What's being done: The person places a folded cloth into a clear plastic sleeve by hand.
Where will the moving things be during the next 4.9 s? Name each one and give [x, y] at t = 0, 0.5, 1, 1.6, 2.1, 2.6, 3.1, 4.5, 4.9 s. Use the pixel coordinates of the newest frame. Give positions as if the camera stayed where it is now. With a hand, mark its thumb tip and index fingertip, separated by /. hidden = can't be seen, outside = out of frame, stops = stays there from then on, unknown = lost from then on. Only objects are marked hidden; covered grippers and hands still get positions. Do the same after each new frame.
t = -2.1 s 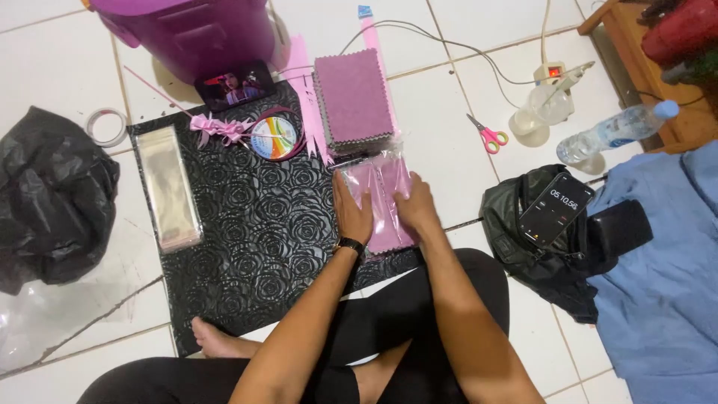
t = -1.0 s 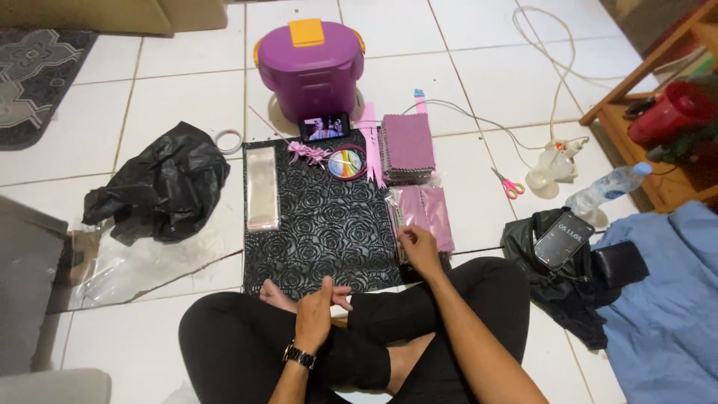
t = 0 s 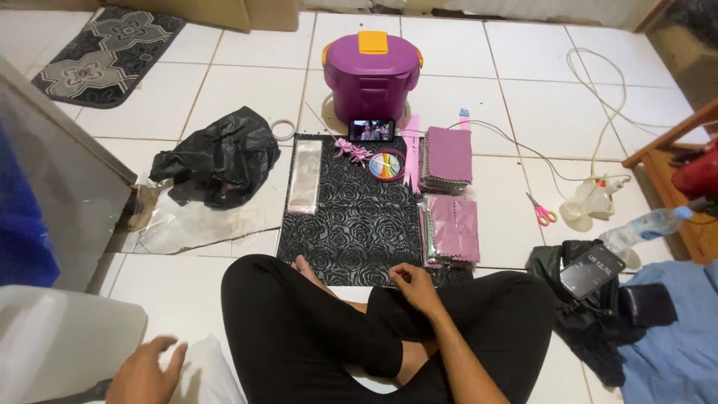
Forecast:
white pillow: [208, 376] hidden hidden [366, 337] [389, 333] stops
pink cloth with zigzag edges: [449, 154] [449, 154] [449, 154] [449, 154] [449, 154] [449, 154] [450, 151] [388, 215] [387, 202]
right hand: [391, 273]/[389, 278] [399, 271]/[397, 269] [487, 190]/[480, 186] [388, 177]/[385, 182] [394, 205]/[393, 205] [453, 176]/[455, 171] [437, 174]/[438, 173] [403, 203]/[397, 186] [400, 210]/[400, 202]

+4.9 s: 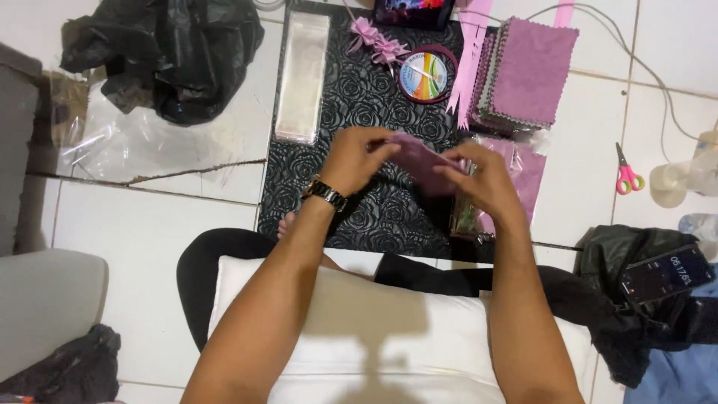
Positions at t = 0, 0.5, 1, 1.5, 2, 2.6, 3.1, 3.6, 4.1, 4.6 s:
pink cloth with zigzag edges: [421, 160] [390, 168] [392, 160] [395, 159] [392, 162] [392, 177] [391, 187] [393, 192] stops
clear plastic sleeve: [302, 77] [302, 77] [302, 77] [302, 77] [302, 77] [302, 77] [302, 77] [309, 82] [250, 152] [229, 149]
left hand: [399, 150]/[403, 140] [355, 176]/[355, 177] [351, 160]/[350, 159] [390, 154]/[395, 141] [387, 183]/[375, 148] [368, 170]/[361, 172] [325, 120]/[326, 118] [304, 133]/[306, 128] [239, 143]/[222, 134] [191, 136]/[184, 135]
right hand: [440, 177]/[441, 165] [417, 189]/[412, 171] [428, 161]/[430, 159] [415, 158]/[417, 155] [416, 177]/[412, 167] [418, 183]/[419, 178] [388, 189]/[386, 168] [393, 187]/[400, 184] stops

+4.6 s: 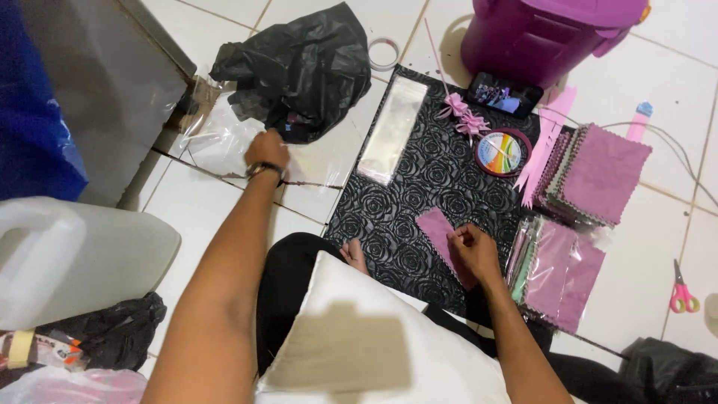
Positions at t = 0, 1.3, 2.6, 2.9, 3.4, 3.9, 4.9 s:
pink cloth with zigzag edges: [448, 246] [459, 254] [459, 254] [459, 254] [459, 254] [459, 254] [466, 238]
clear plastic sleeve: [309, 169] [562, 160] [494, 215] [463, 197] [444, 198] [454, 190] [450, 186]
left hand: [285, 151]/[279, 148] [534, 168]/[528, 169] [486, 201]/[483, 217] [469, 201]/[463, 199] [467, 200]/[464, 199] [473, 201]/[457, 195] [457, 189]/[445, 190]
right hand: [451, 238]/[452, 236] [324, 387]/[319, 372] [493, 216]/[488, 218] [505, 211]/[492, 201] [478, 218]/[473, 214] [481, 217]/[478, 213] [463, 229]/[464, 221]

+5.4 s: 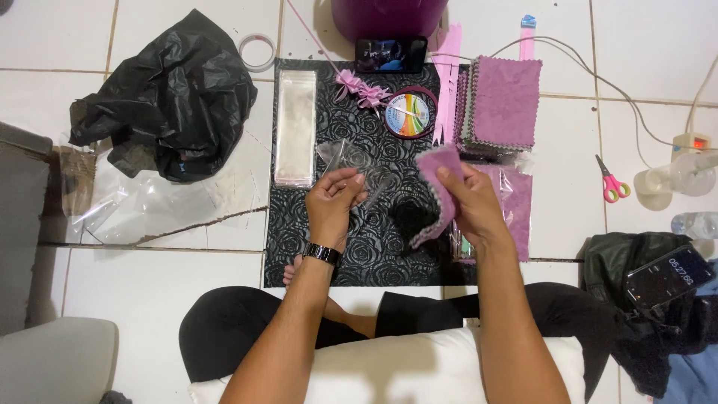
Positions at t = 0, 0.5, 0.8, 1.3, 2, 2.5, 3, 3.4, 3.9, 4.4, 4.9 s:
pink cloth with zigzag edges: [441, 193] [406, 220] [409, 235] [405, 219] [409, 213] [407, 207] [397, 202] [397, 204] [391, 196] [384, 198] [399, 212]
clear plastic sleeve: [353, 168] [359, 170] [364, 168] [369, 165] [367, 166] [381, 163] [375, 160] [383, 169] [374, 167] [367, 170] [384, 182]
left hand: [361, 174]/[353, 171] [370, 172]/[369, 173] [368, 176]/[363, 173] [379, 179]/[367, 169] [374, 174]/[374, 174] [392, 195]/[382, 170] [379, 188]/[372, 171] [374, 186]/[377, 182] [367, 183]/[368, 181] [376, 186]/[375, 186] [387, 192]/[392, 192]
right hand: [437, 173]/[435, 164] [391, 201]/[390, 200] [389, 227]/[383, 221] [389, 201]/[381, 189] [388, 194]/[393, 174] [386, 180]/[392, 184] [380, 181]/[386, 185] [374, 179]/[393, 191] [394, 180]/[407, 178] [385, 182]/[404, 171] [394, 209]/[399, 186]

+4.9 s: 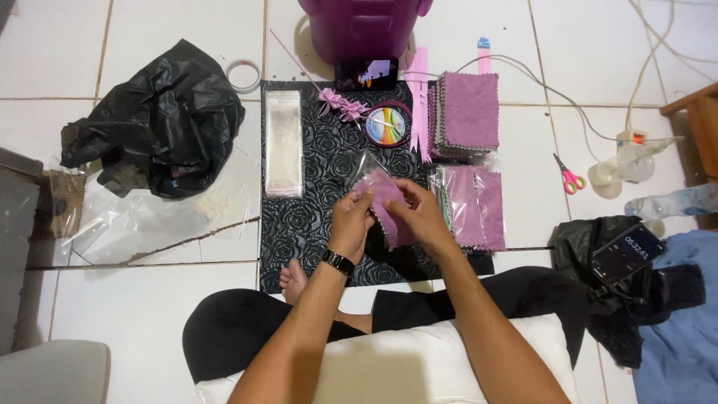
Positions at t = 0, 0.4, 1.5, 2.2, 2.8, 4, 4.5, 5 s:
pink cloth with zigzag edges: [387, 205] [417, 228] [399, 215] [386, 207] [391, 206] [383, 206] [392, 213] [367, 196]
clear plastic sleeve: [371, 180] [404, 196] [388, 191] [356, 173] [385, 183] [363, 184] [370, 188] [343, 169]
left hand: [375, 188]/[379, 189] [399, 205]/[411, 216] [390, 197]/[393, 186] [371, 194]/[370, 186] [385, 199]/[393, 195] [371, 202]/[381, 197] [380, 209]/[389, 207] [349, 194]/[353, 186]
right hand: [382, 203]/[386, 184] [410, 209]/[412, 221] [387, 203]/[399, 218] [394, 196]/[398, 192] [386, 203]/[394, 194] [384, 198]/[386, 197] [385, 200]/[395, 211] [390, 195]/[392, 190]

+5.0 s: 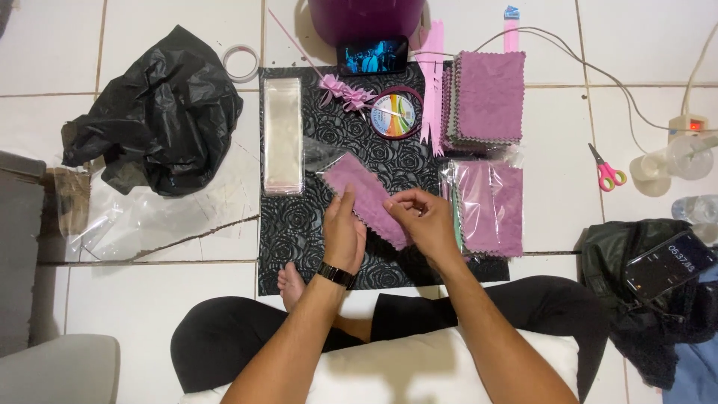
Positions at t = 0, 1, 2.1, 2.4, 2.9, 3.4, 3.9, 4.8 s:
pink cloth with zigzag edges: [366, 201] [375, 210] [395, 211] [393, 209] [369, 202] [376, 197] [377, 192] [382, 198]
clear plastic sleeve: [339, 172] [357, 185] [370, 158] [371, 158] [343, 174] [361, 169] stops
left hand: [348, 196]/[354, 186] [363, 190]/[364, 196] [390, 206]/[395, 200] [386, 207]/[391, 198] [352, 196]/[348, 180] [374, 204]/[368, 179] [379, 204]/[364, 179] [385, 206]/[385, 194]
right hand: [388, 205]/[390, 198] [377, 205]/[382, 200] [394, 192]/[397, 195] [382, 200]/[389, 203] [383, 207]/[389, 203] [391, 197]/[400, 193] [386, 197]/[396, 194] [380, 203]/[385, 207]

